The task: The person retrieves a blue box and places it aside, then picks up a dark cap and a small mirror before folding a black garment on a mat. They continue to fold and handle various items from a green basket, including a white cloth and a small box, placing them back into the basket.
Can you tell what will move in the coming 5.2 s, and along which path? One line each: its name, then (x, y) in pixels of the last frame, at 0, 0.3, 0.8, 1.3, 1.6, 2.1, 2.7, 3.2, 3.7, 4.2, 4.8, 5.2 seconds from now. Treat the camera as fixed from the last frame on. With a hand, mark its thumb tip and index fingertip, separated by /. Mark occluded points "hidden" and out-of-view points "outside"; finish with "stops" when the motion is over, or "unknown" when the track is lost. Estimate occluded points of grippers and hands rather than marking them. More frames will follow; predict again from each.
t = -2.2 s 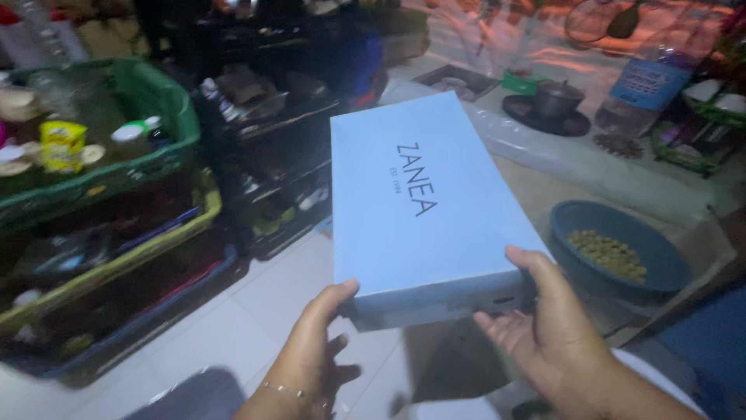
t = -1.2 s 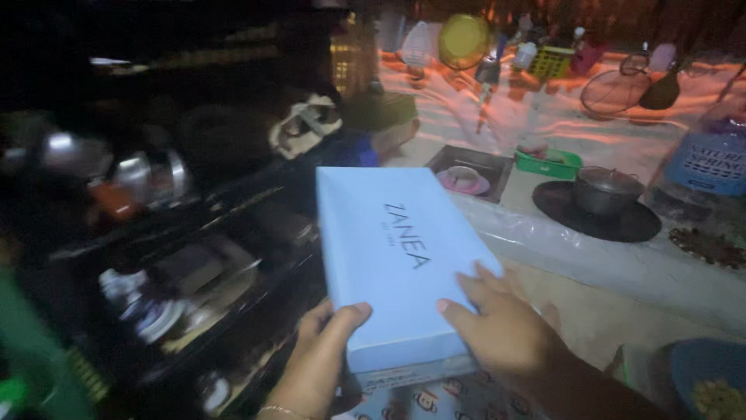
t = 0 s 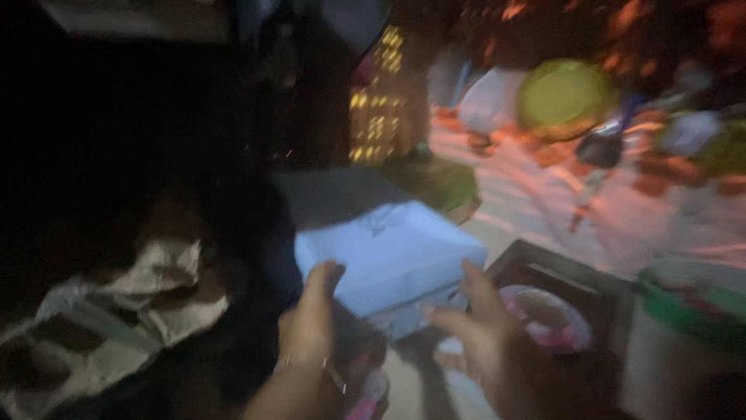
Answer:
light blue ZANEA shoebox: (379, 243) (371, 221) (360, 216) hidden hidden hidden hidden hidden hidden hidden hidden hidden
left hand: (334, 263)/(342, 296) (342, 260)/(350, 286) (279, 270)/(296, 313) unknown
right hand: (443, 309)/(457, 279) (408, 273)/(437, 245) (378, 288)/(392, 259) outside unknown

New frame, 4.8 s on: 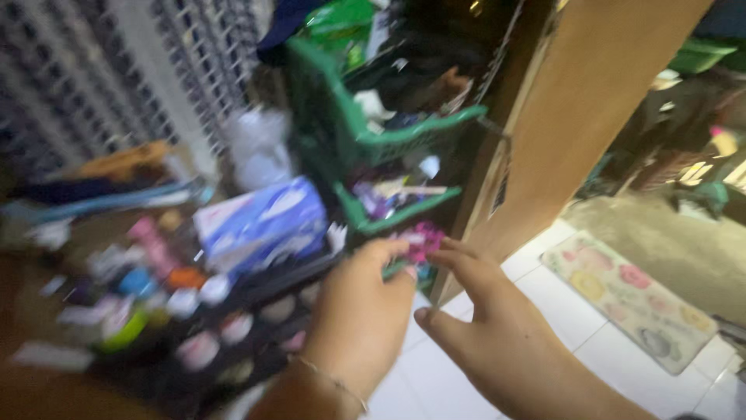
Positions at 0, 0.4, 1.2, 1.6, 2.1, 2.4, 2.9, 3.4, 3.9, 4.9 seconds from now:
navy baseball cap: (286, 23) (286, 23) (286, 23) (255, 9) (235, 32) (216, 12) (391, 68) (741, 288) outside hidden
left hand: (409, 266)/(402, 244) (384, 132)/(382, 114) (255, 80)/(272, 94) (246, 73)/(257, 78) (268, 101)/(263, 94) (273, 110)/(273, 98) (348, 137)/(373, 147) outside/(741, 229) outside unknown
right hand: (427, 318)/(430, 255) (397, 167)/(408, 135) (321, 113)/(337, 100) (292, 92)/(305, 74) (287, 97)/(295, 74) (289, 98)/(297, 79) (429, 110)/(423, 83) outside unknown

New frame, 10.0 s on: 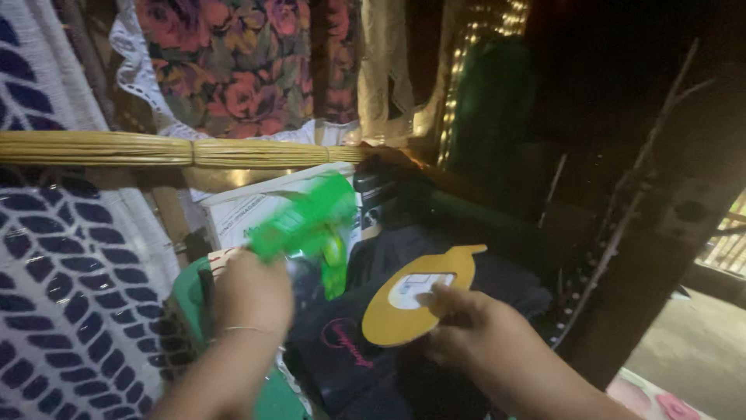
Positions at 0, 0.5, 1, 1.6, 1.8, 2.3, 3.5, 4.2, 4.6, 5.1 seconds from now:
yellow-framed oval mirror: (420, 296) (415, 297) (411, 301) (470, 283) (511, 263) (687, 254) outside hidden hidden hidden
green lamp holder packet: (305, 237) (245, 190) (286, 224) (309, 244) (309, 244) (309, 244) (309, 244) (309, 244) hidden hidden
black garment: (396, 350) (396, 350) (396, 350) (396, 350) (433, 282) (421, 238) (450, 209) outside outside outside
left hand: (278, 258)/(269, 267) (195, 188)/(202, 176) (260, 222)/(251, 225) (368, 285)/(333, 236) (454, 356)/(403, 268) (355, 251)/(346, 252) (429, 245)/(409, 227) outside unknown
right hand: (430, 336)/(420, 308) (423, 357)/(425, 308) (425, 360)/(425, 317) (492, 305)/(494, 287) (539, 296)/(522, 288) (693, 306)/(642, 316) outside outside unknown

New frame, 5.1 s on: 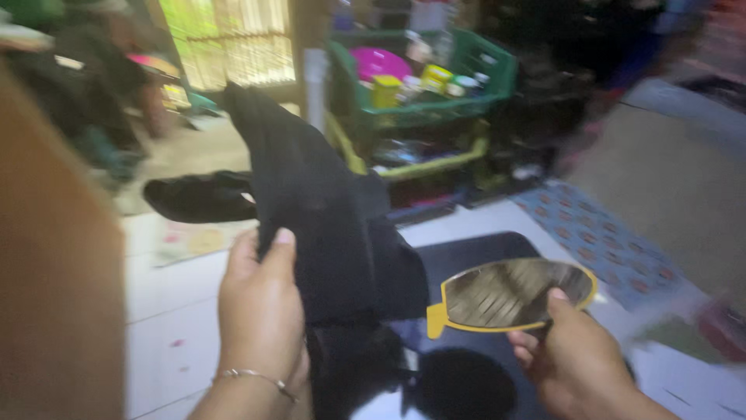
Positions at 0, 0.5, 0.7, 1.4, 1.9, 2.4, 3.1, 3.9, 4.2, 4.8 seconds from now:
yellow-framed oval mirror: (515, 295) (568, 299) (557, 318) (589, 261) (600, 248) (577, 266) (601, 186) stops
black garment: (326, 228) (428, 265) (456, 249) (499, 252) (513, 273) (526, 277) (467, 207) (462, 199) (493, 217) (438, 202)
left hand: (286, 234)/(292, 221) (399, 233)/(399, 232) (426, 223)/(425, 225) (465, 223)/(451, 222) (481, 257)/(473, 258) (491, 256)/(474, 256) (486, 206)/(454, 235) (370, 235)/(359, 248) (481, 216)/(432, 222) (315, 221)/(297, 224)
right hand: (559, 298)/(541, 304) (572, 326)/(564, 326) (573, 333)/(572, 339) (558, 278)/(557, 278) (563, 282)/(562, 274) (575, 281)/(567, 274) (506, 249)/(478, 234) (545, 175)/(549, 170) (508, 182)/(494, 170) (526, 155)/(515, 146)

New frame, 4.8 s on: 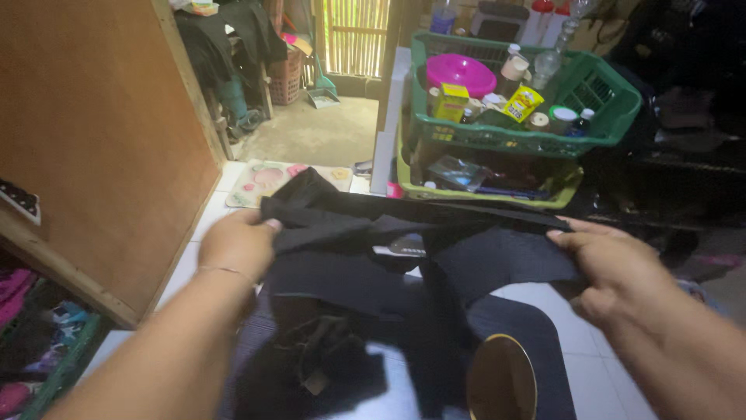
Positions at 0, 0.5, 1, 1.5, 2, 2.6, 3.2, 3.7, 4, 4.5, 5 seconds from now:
black garment: (408, 251) (399, 265) (346, 227) (396, 246) (399, 253) (405, 274) (387, 275) (405, 263) (367, 253) (409, 262) (378, 290)
left hand: (272, 225)/(264, 222) (390, 316)/(382, 265) (311, 157)/(352, 165) (327, 161)/(311, 129) (400, 179)/(396, 197) (377, 188)/(368, 192) (394, 209)/(397, 222) (374, 194)/(369, 208) (273, 182)/(286, 187) (354, 203)/(385, 179) (286, 201)/(350, 245)
right hand: (551, 232)/(546, 217) (436, 212)/(426, 212) (389, 253)/(410, 226) (428, 192)/(421, 187) (422, 212)/(412, 227) (411, 197)/(405, 213) (398, 208)/(409, 246) (454, 197)/(437, 208) (610, 250)/(594, 258) (454, 286)/(424, 296) (444, 298)/(427, 255)

